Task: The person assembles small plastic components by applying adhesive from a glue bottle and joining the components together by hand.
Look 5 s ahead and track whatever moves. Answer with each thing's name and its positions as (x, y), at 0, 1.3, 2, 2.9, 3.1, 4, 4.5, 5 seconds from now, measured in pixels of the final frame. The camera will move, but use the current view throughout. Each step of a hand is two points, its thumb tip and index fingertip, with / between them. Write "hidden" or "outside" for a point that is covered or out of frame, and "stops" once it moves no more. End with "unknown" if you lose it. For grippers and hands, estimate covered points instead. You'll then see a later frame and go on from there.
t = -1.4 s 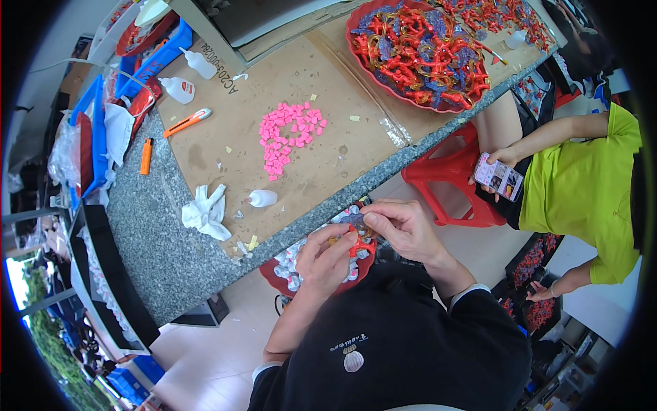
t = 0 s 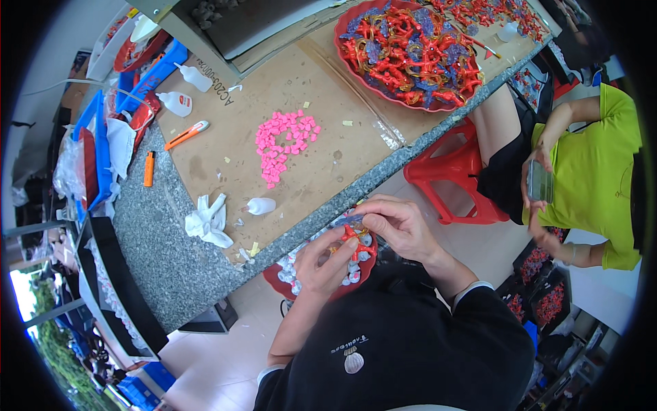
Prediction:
red figurine with amber ring and purple base: (352, 232) (354, 240) (354, 233) (350, 215) (349, 217) (355, 215) (344, 227) (343, 231)
left hand: (351, 242)/(355, 240) (333, 233)/(331, 227) (331, 232)/(329, 223) (337, 220)/(351, 231) (341, 223)/(353, 234) (355, 231)/(353, 221) (350, 237)/(350, 222) (346, 240)/(351, 221)
right hand: (365, 221)/(355, 214) (363, 230)/(350, 220) (358, 244)/(347, 211) (365, 217)/(355, 200) (366, 216)/(355, 204) (366, 233)/(358, 198) (363, 242)/(352, 216) (358, 246)/(353, 219)

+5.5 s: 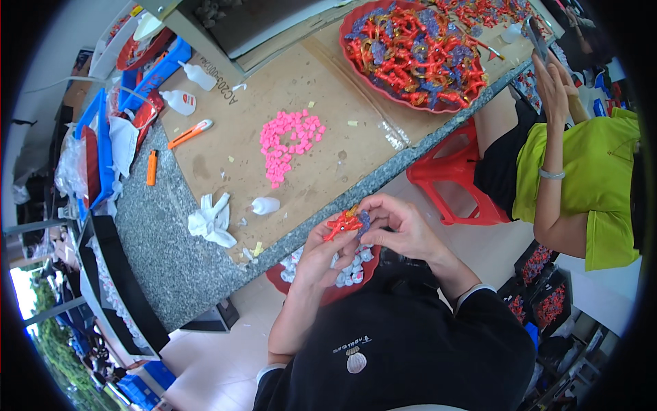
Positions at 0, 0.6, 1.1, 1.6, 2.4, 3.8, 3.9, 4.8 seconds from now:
red figurine with amber ring and purple base: hidden hidden hidden (380, 151) (349, 214) (354, 222) (353, 223) (359, 232)
left hand: (352, 229)/(356, 218) (341, 212)/(355, 214) (340, 212)/(352, 213) (353, 225)/(341, 194) (335, 220)/(341, 212) (345, 235)/(350, 217) (343, 235)/(350, 216) (358, 233)/(359, 208)
right hand: (364, 239)/(359, 212) (404, 76)/(421, 56) (387, 23)/(389, 17) (398, 128)/(388, 114) (364, 214)/(352, 205) (368, 223)/(357, 208) (367, 223)/(355, 208) (369, 227)/(365, 212)

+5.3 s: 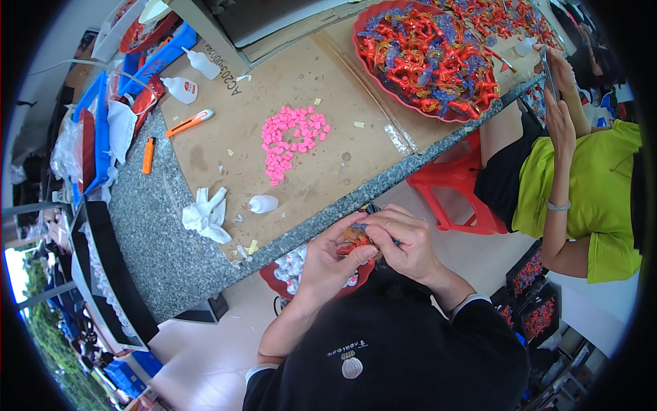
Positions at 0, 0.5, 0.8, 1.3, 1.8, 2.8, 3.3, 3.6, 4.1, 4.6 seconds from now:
red figurine with amber ring and purple base: (356, 238) (365, 209) hidden hidden hidden hidden hidden hidden hidden hidden
red figurine with amber ring and purple base: hidden hidden hidden hidden outside (336, 218) (340, 232) (346, 240) (342, 239) (357, 246)
left hand: (373, 250)/(363, 217) (361, 227)/(358, 197) (350, 218)/(362, 216) (345, 226)/(356, 223) (344, 229)/(354, 226) (333, 224)/(335, 213) (341, 229)/(351, 235) (338, 227)/(351, 241) (351, 238)/(350, 236) (339, 240)/(344, 226)
right hand: (370, 232)/(368, 223) (383, 190)/(382, 177) (425, 39)/(427, 34) (390, 7)/(379, 0) outside (356, 225)/(350, 202) (356, 227)/(348, 212) (359, 223)/(350, 216) (361, 226)/(348, 220) (365, 224)/(356, 229)

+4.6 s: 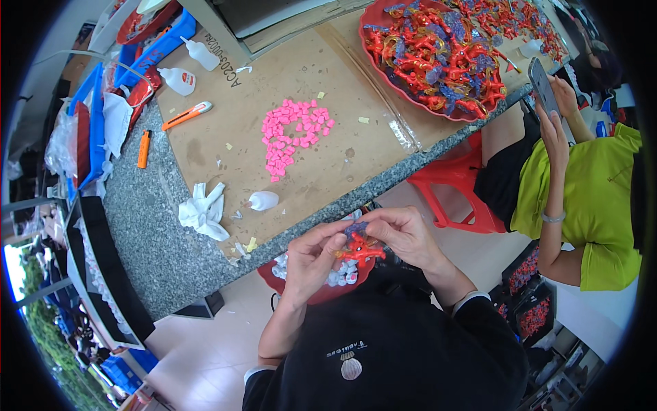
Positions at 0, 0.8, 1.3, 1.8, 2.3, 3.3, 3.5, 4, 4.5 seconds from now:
red figurine with amber ring and purple base: (358, 245) (369, 263) (360, 250) (349, 210) (346, 212) (349, 229) (348, 230) (351, 207) hidden
left hand: (340, 238)/(346, 224) (351, 252)/(351, 243) (341, 242)/(342, 236) (337, 224)/(347, 232) (341, 231)/(351, 236) (341, 248)/(345, 251) (344, 248)/(346, 249) (340, 239)/(329, 228) (309, 235)/(328, 243)
right hand: (368, 222)/(358, 227) (369, 246)/(365, 240) (364, 237)/(357, 230) (360, 224)/(355, 212) (360, 222)/(353, 212) (365, 239)/(356, 234) (365, 237)/(354, 233) (374, 213)/(366, 205) (418, 139)/(420, 129)

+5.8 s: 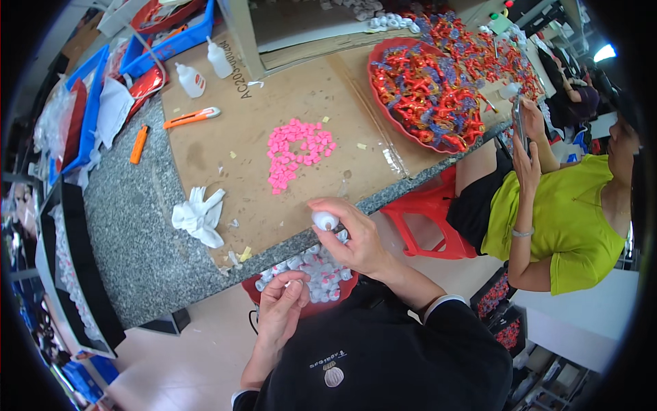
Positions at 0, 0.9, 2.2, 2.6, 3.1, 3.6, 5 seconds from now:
small translucent white glue bottle: (325, 220) (358, 203) (359, 253) (356, 266) (351, 265) (352, 261) (260, 211)
small white plastic component: hidden (294, 282) (292, 257) (297, 257) (299, 256) (298, 256) (293, 264)
left hand: (293, 283)/(300, 272) (291, 288)/(293, 267) (293, 269)/(287, 243) (301, 268)/(289, 246) (304, 267)/(293, 246) (301, 265)/(291, 247) (295, 273)/(287, 256)
right hand: (320, 229)/(318, 208) (345, 210)/(351, 189) (350, 264)/(352, 238) (343, 279)/(348, 249) (342, 276)/(343, 250) (344, 269)/(344, 246) (341, 152)/(340, 146)

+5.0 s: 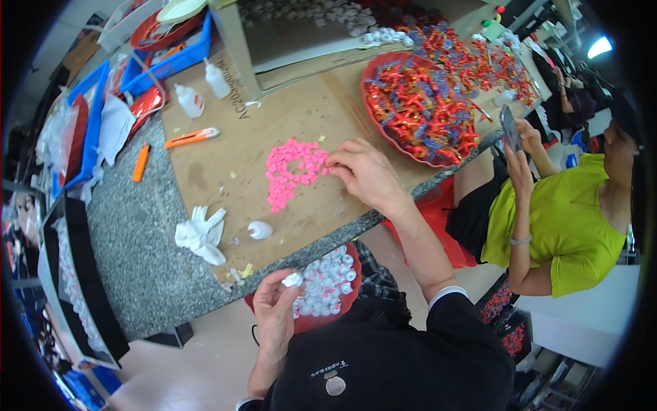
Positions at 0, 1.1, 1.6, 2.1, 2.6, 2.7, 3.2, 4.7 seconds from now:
small translucent white glue bottle: (260, 230) (260, 230) (260, 230) (260, 230) (260, 230) (260, 230) (261, 229) (365, 195)
small white plastic component: (293, 279) (314, 270) (316, 268) (331, 270) (308, 285) (309, 286) hidden hidden
tiny pink plastic piece: (325, 171) (321, 272) (322, 269) (317, 278) (313, 286) (313, 288) hidden hidden
left hand: (295, 288)/(287, 272) (316, 278)/(309, 263) (320, 279)/(314, 261) (334, 283)/(329, 264) (313, 295)/(307, 276) (314, 296)/(308, 278) (298, 296)/(289, 285) (341, 23)/(326, 2)
right hand: (336, 169)/(335, 163) (326, 270)/(329, 255) (328, 270)/(327, 260) (343, 274)/(341, 269) (321, 287)/(318, 280) (322, 289)/(318, 281) (265, 244)/(265, 220) (353, 204)/(363, 185)

